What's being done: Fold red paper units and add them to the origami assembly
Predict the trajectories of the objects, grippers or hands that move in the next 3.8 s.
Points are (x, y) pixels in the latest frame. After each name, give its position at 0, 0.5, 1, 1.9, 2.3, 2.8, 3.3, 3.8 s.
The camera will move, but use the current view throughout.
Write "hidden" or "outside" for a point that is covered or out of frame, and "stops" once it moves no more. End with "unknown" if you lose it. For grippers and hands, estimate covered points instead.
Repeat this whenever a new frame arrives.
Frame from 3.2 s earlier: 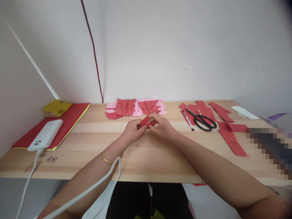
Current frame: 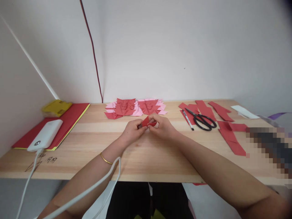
small folded red paper unit: (147, 122) (147, 121) (149, 121) (149, 125) (149, 125) (149, 126) (149, 129) (148, 129)

